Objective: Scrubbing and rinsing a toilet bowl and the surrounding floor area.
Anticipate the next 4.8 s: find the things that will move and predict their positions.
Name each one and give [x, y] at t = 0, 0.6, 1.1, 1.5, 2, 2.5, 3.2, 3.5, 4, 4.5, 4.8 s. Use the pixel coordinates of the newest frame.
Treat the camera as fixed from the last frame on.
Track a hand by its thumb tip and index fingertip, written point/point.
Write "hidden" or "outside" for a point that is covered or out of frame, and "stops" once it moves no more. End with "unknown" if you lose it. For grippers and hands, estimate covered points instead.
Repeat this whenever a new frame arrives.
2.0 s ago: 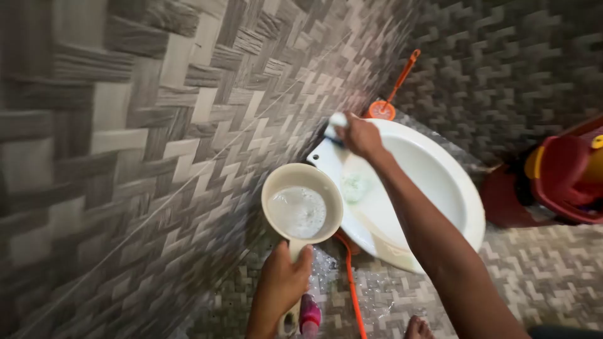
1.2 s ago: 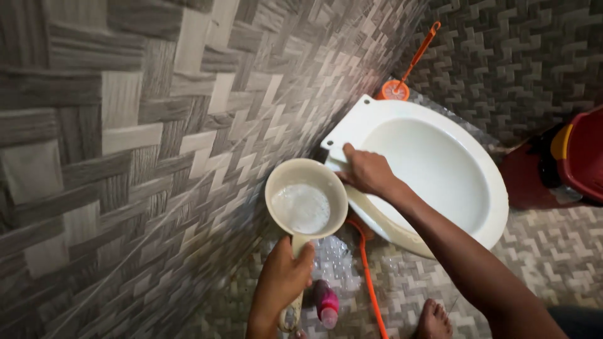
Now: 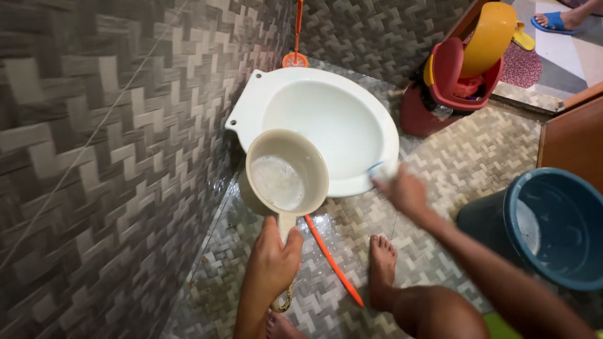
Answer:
beige plastic water dipper: [285, 174] [324, 163] [346, 144] [324, 141] [335, 143] [218, 154] [184, 180] [193, 179] [203, 176] [202, 183] [203, 185]
white scrub brush with blue bristles: [381, 173] [389, 174] [380, 171] [372, 169] [372, 169] [316, 73] [247, 93] [231, 107] [248, 140] [251, 140] [275, 168]
left hand: [297, 229]/[286, 233] [331, 220]/[317, 219] [351, 198]/[336, 196] [334, 198]/[321, 189] [337, 193]/[335, 197] [239, 210]/[237, 213] [213, 234]/[209, 234] [216, 237]/[213, 238] [226, 231]/[223, 236] [228, 239]/[222, 245] [226, 238]/[221, 244]
right hand: [372, 181]/[398, 175] [379, 181]/[405, 177] [361, 165]/[368, 155] [363, 177]/[387, 168] [362, 176]/[382, 159] [305, 74]/[327, 66] [238, 103]/[256, 87] [226, 121]/[242, 97] [252, 148]/[260, 131] [253, 147]/[256, 140] [274, 179]/[282, 159]

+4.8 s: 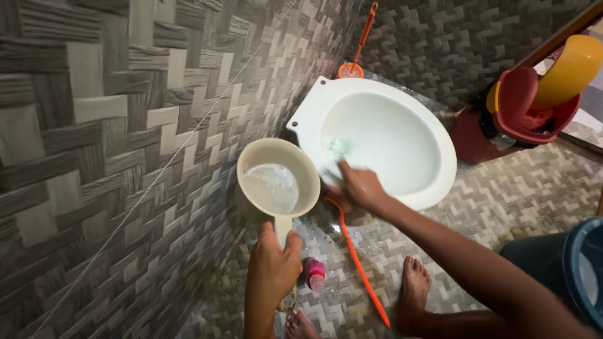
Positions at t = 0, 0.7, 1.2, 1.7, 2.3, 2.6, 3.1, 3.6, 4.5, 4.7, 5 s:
beige plastic water dipper: [278, 179] [297, 183] [336, 185] [351, 177] [345, 174] [345, 174] [351, 175] [344, 172] [286, 169] [284, 168] [278, 172]
white scrub brush with blue bristles: [332, 174] [330, 154] [386, 202] [382, 203] [378, 205] [404, 205] [403, 212] [433, 200] [329, 74] [299, 123] [301, 126]
left hand: [294, 231]/[285, 236] [312, 231]/[299, 238] [344, 239]/[329, 231] [359, 243]/[344, 238] [352, 229]/[335, 228] [352, 231]/[334, 232] [356, 233]/[340, 233] [350, 231]/[334, 232] [303, 215]/[294, 221] [301, 212]/[291, 217] [293, 220]/[284, 225]
right hand: [330, 185]/[339, 167] [336, 159]/[340, 150] [383, 207]/[406, 188] [363, 200]/[381, 194] [368, 205]/[392, 196] [393, 202]/[426, 197] [390, 211]/[424, 203] [424, 194]/[453, 194] [315, 87]/[336, 69] [297, 122]/[312, 99] [296, 137]/[307, 117]

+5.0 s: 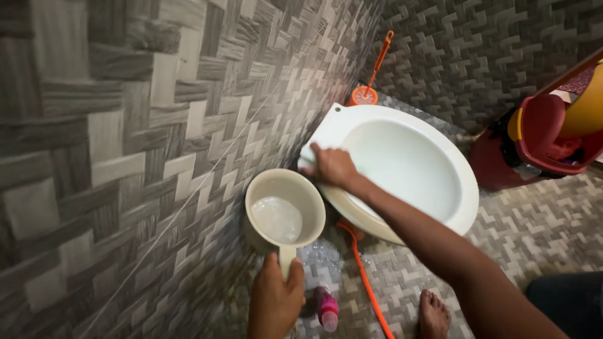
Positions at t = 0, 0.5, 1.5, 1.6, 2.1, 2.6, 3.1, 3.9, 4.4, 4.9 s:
beige plastic water dipper: [285, 210] [320, 203] [312, 235] [319, 235] [326, 226] [347, 225] [340, 225] [367, 233] [363, 205] [356, 201]
white scrub brush with blue bristles: [307, 159] [353, 205] [432, 242] [430, 240] [403, 234] [398, 237] [414, 236] [453, 221] [448, 219] [435, 206]
left hand: [299, 260]/[291, 264] [334, 270]/[320, 270] [324, 298]/[308, 295] [330, 298]/[313, 297] [331, 290]/[313, 286] [342, 287]/[325, 283] [337, 286]/[321, 281] [361, 295]/[344, 287] [363, 267]/[347, 267] [359, 259]/[344, 256]
right hand: [303, 170]/[314, 150] [342, 201]/[360, 190] [418, 245]/[446, 228] [416, 243]/[443, 227] [388, 232]/[417, 219] [389, 238]/[407, 247] [405, 228]/[436, 220] [443, 217]/[465, 213] [438, 213]/[461, 208] [427, 203]/[448, 197]

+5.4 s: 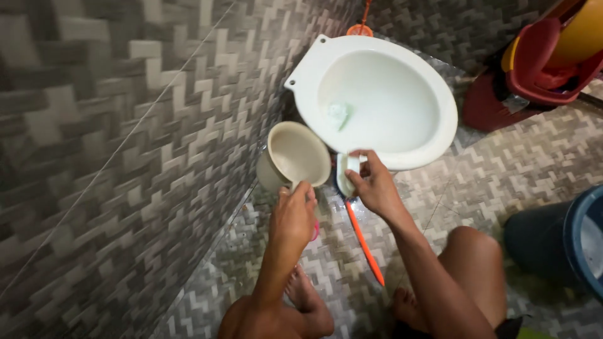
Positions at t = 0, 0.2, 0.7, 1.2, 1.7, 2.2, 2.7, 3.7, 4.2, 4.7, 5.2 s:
beige plastic water dipper: [296, 157] [291, 171] [279, 155] [284, 160] [281, 174] [238, 185] [224, 196] [221, 192] [222, 196] [222, 194] [258, 189]
white scrub brush with blue bristles: [347, 175] [321, 183] [324, 188] [325, 195] [308, 216] [267, 222] [250, 237] [250, 232] [251, 235] [251, 232] [278, 239]
long orange brush with loop handle: [362, 237] [362, 237] [362, 237] [349, 222] [339, 210] [325, 198] [274, 147] [256, 142] [260, 150] [263, 150] [264, 153]
left hand: [314, 201]/[309, 194] [327, 222]/[307, 211] [311, 206]/[300, 201] [319, 204]/[305, 198] [314, 216]/[300, 212] [273, 223]/[258, 218] [255, 236]/[241, 229] [253, 235]/[239, 225] [254, 239]/[241, 231] [254, 236]/[241, 228] [279, 247]/[266, 233]
right hand: [347, 172]/[352, 156] [326, 183]/[332, 174] [315, 209]/[325, 203] [318, 222]/[324, 216] [348, 249]/[344, 242] [326, 202]/[320, 191] [273, 146]/[282, 145] [260, 151]/[266, 132] [262, 152]/[265, 149] [267, 160]/[272, 133] [321, 191]/[321, 174]

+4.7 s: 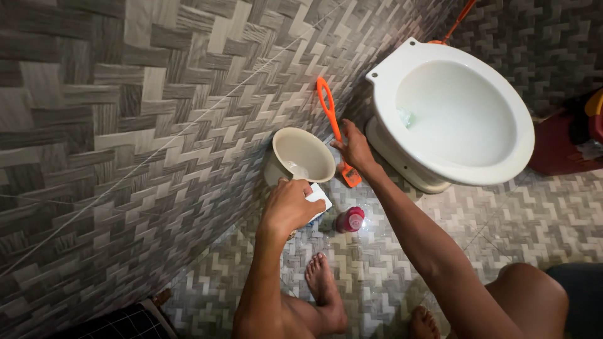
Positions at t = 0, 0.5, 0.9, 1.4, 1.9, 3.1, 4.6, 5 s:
beige plastic water dipper: [301, 157] [344, 162] [431, 175] [501, 145] [496, 94] hidden outside outside
white scrub brush with blue bristles: [318, 201] [348, 213] [420, 228] [494, 202] [516, 152] hidden hidden hidden
left hand: [321, 205]/[306, 195] [351, 220]/[336, 205] [423, 236]/[406, 217] [492, 212]/[474, 198] [517, 165]/[496, 154] unknown
right hand: [332, 143]/[345, 119] [378, 187]/[382, 171] [453, 192]/[455, 177] [531, 172]/[535, 148] [568, 132]/[568, 111] unknown

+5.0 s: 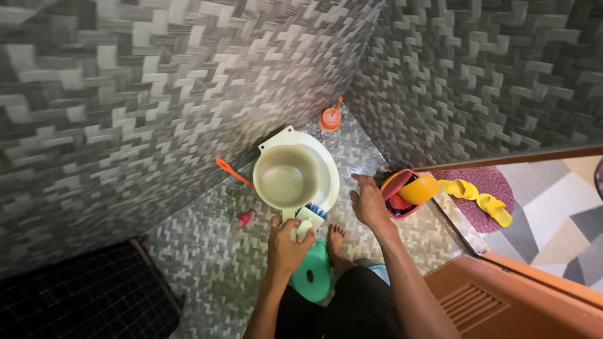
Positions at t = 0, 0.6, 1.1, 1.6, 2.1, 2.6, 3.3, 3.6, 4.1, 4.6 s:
beige plastic water dipper: [285, 177] [224, 200] [273, 202] [395, 224] [453, 207] [453, 228] [453, 238] [439, 226] [430, 217] [417, 178]
white scrub brush with blue bristles: [310, 218] [248, 243] [272, 254] [383, 269] [442, 240] [446, 257] [444, 262] [430, 252] [424, 243] [414, 207]
red trash bin with yellow lid: [403, 193] [403, 193] [403, 193] [403, 193] [403, 193] [475, 218] [503, 238] stops
blue plastic bucket: [379, 273] [379, 273] [379, 273] [379, 273] [379, 273] [379, 273] [409, 289] [407, 288] [431, 261] [446, 200]
left hand: [311, 231]/[301, 224] [248, 255]/[237, 246] [270, 267]/[264, 255] [377, 278]/[375, 265] [437, 246]/[435, 237] [441, 262]/[441, 252] [438, 267]/[438, 259] [426, 257]/[424, 249] [420, 249]/[418, 240] [412, 213]/[407, 206]
right hand: [353, 193]/[353, 175] [291, 212]/[296, 195] [312, 234]/[321, 219] [424, 254]/[430, 247] [445, 227]/[461, 233] [451, 238]/[457, 240] [426, 266]/[430, 257] [424, 264]/[422, 258] [421, 231]/[425, 224] [429, 176]/[435, 167]

